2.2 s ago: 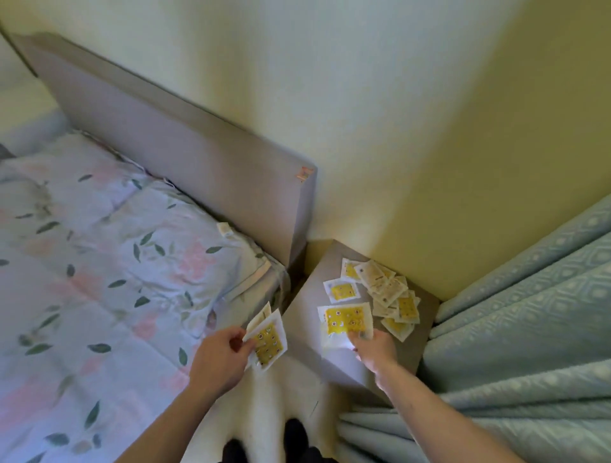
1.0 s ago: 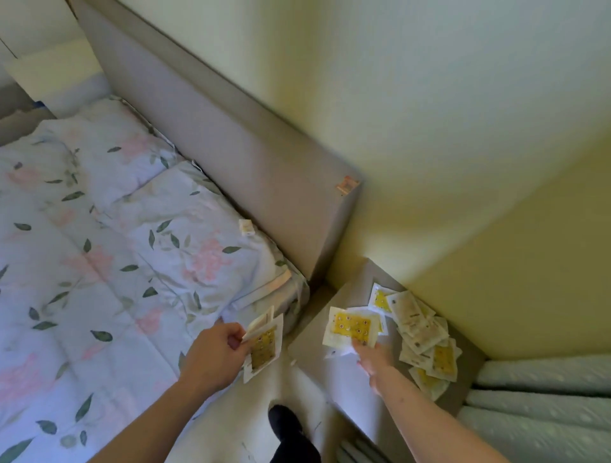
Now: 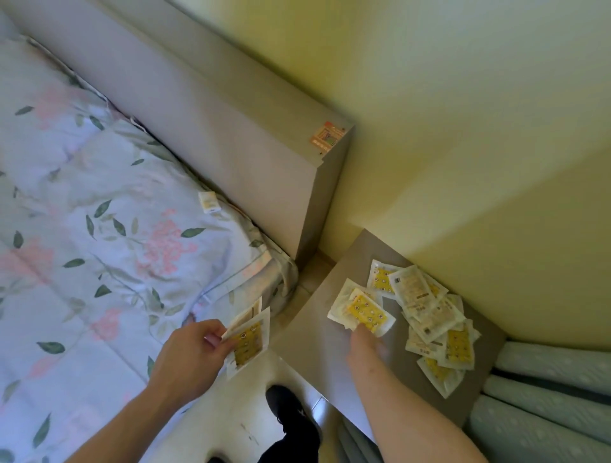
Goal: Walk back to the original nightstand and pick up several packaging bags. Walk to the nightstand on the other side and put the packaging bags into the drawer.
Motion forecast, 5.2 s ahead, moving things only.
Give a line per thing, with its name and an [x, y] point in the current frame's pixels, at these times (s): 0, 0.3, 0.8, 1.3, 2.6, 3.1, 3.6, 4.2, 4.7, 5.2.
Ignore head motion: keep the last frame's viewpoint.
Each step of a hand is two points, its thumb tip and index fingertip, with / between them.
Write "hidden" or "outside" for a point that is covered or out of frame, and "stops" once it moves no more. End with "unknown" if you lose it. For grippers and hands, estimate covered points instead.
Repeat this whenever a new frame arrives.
bunch of white and yellow packets: [247, 341] [205, 392] outside hidden hidden hidden hidden hidden hidden hidden
bunch of yellow patch packets: [365, 310] [346, 336] outside hidden hidden hidden hidden hidden hidden hidden
left hand: [236, 338]/[228, 349] [187, 395]/[177, 416] outside unknown
right hand: [375, 377]/[378, 369] [354, 350]/[361, 346] outside unknown

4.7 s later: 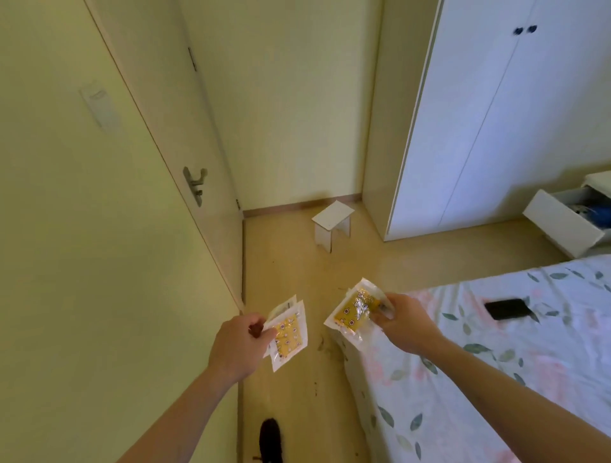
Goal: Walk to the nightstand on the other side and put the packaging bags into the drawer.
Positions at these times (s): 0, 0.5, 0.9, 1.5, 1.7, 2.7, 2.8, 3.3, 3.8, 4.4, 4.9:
bunch of white and yellow packets: [287, 333] [297, 237] [325, 195] [361, 159] [384, 151] [522, 141] [534, 143] [575, 161] [601, 166] outside [606, 185]
bunch of yellow patch packets: [356, 312] [353, 239] [373, 206] [399, 171] [416, 163] [565, 155] [581, 155] outside outside outside outside
left hand: [272, 333]/[264, 344] [282, 216]/[276, 218] [318, 168]/[315, 166] [358, 132]/[354, 132] [381, 124]/[377, 119] [528, 114]/[521, 106] [544, 115]/[538, 110] [590, 129]/[582, 130] outside outside outside
right hand: [375, 317]/[380, 323] [353, 227]/[351, 225] [375, 187]/[374, 185] [401, 150]/[399, 149] [417, 142]/[416, 141] [573, 133]/[573, 129] [590, 132]/[589, 130] outside outside outside outside

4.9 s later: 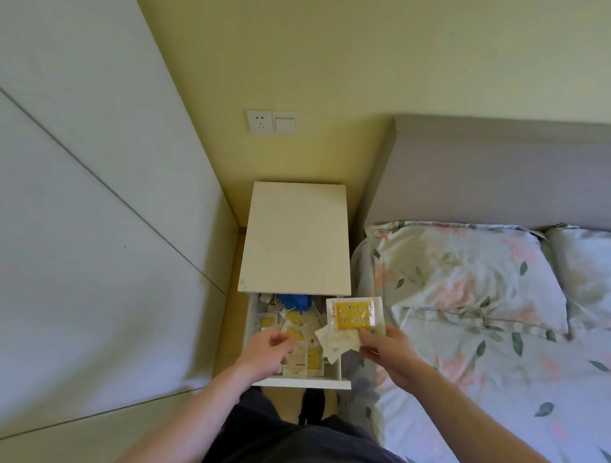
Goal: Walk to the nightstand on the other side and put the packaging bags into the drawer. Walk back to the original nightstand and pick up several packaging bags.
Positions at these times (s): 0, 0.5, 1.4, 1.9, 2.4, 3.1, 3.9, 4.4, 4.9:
bunch of yellow patch packets: [353, 317] [351, 324] [358, 338] [309, 321] [323, 327] [309, 335] [309, 335] hidden hidden
single yellow patch packet: [327, 341] [314, 323] [272, 354] [272, 354] [272, 354] [272, 354] hidden hidden hidden
left hand: [296, 338]/[296, 344] [317, 327]/[319, 332] [270, 354]/[269, 350] [235, 368]/[235, 367] [248, 362]/[252, 361] [256, 357]/[260, 354] [308, 457]/[330, 423] outside unknown
right hand: [358, 334]/[357, 332] [358, 340]/[353, 338] [367, 352]/[369, 352] [321, 328]/[315, 329] [332, 334]/[329, 330] [330, 332]/[342, 329] outside outside unknown

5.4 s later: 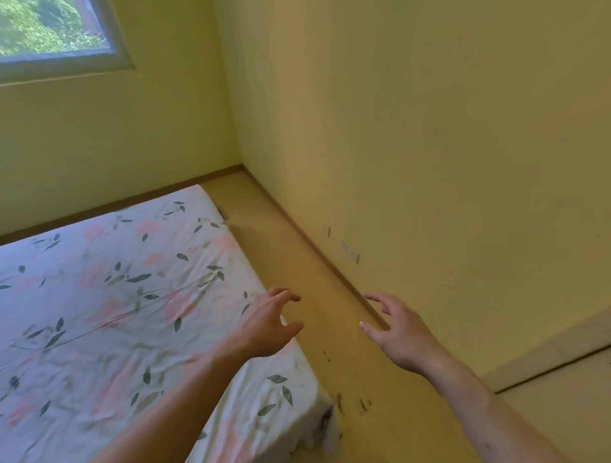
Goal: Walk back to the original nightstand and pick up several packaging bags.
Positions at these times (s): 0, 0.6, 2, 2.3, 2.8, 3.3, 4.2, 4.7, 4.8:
left hand: [303, 322]/[298, 298] [310, 216]/[296, 205] [183, 110]/[173, 108] [161, 100]/[151, 99] [138, 78]/[130, 77] [85, 85]/[73, 86] outside outside outside
right hand: [359, 322]/[362, 294] [347, 197]/[339, 184] [203, 87]/[195, 83] [183, 78]/[176, 75] [152, 70]/[145, 67] [82, 70]/[69, 69] outside outside outside

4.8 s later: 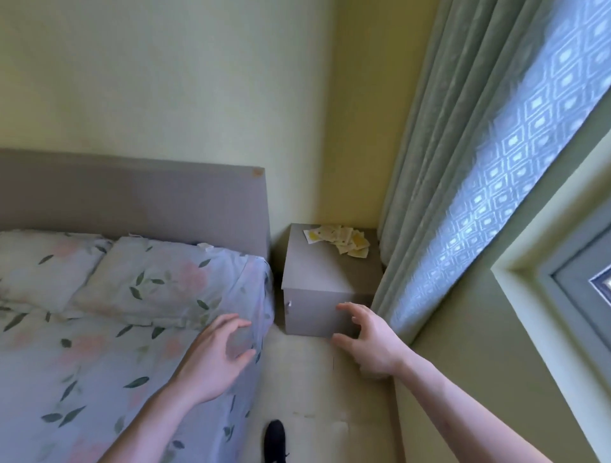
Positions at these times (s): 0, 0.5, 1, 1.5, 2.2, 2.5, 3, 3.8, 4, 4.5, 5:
bunch of shiny white packets: [319, 234] [319, 234] [319, 234] [324, 232] [312, 249] [306, 258] stops
pair of yellow and white packets: [341, 235] [341, 235] [341, 235] [341, 235] [341, 235] [331, 235] [328, 237] [330, 242] [339, 239] [336, 240] [333, 237]
left hand: [254, 348]/[251, 323] [298, 246]/[298, 235] [321, 219]/[319, 216] [322, 224]/[314, 223] [307, 238]/[304, 238] [299, 244]/[298, 244] [304, 249]/[299, 247] stops
right hand: [335, 335]/[338, 305] [345, 244]/[349, 231] [356, 217]/[357, 211] [354, 230]/[358, 225] [346, 234]/[345, 229] [328, 235]/[334, 233] [329, 237]/[329, 237] [340, 238]/[339, 238] [348, 230]/[347, 232] [345, 230]/[346, 232] [341, 227]/[341, 227]

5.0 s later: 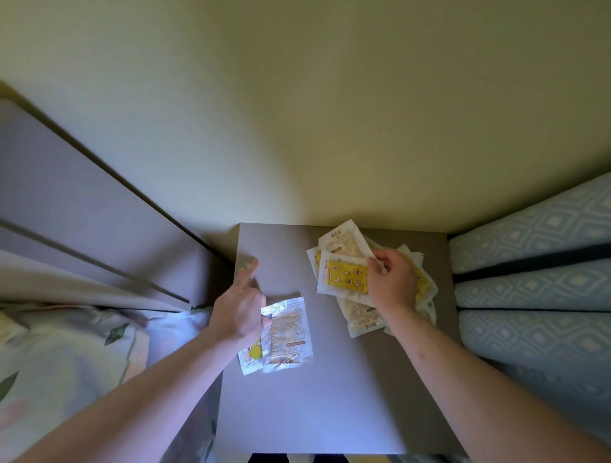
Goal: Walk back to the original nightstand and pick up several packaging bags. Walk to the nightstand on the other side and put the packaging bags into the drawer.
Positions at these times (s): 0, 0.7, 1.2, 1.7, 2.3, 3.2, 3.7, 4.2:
bunch of shiny white packets: [280, 335] outside hidden hidden hidden hidden hidden hidden
pair of yellow and white packets: [347, 268] [392, 384] outside hidden hidden hidden hidden hidden
left hand: [273, 315]/[259, 317] [226, 452]/outside unknown
right hand: [373, 257]/[370, 256] [438, 400]/[435, 398] outside unknown

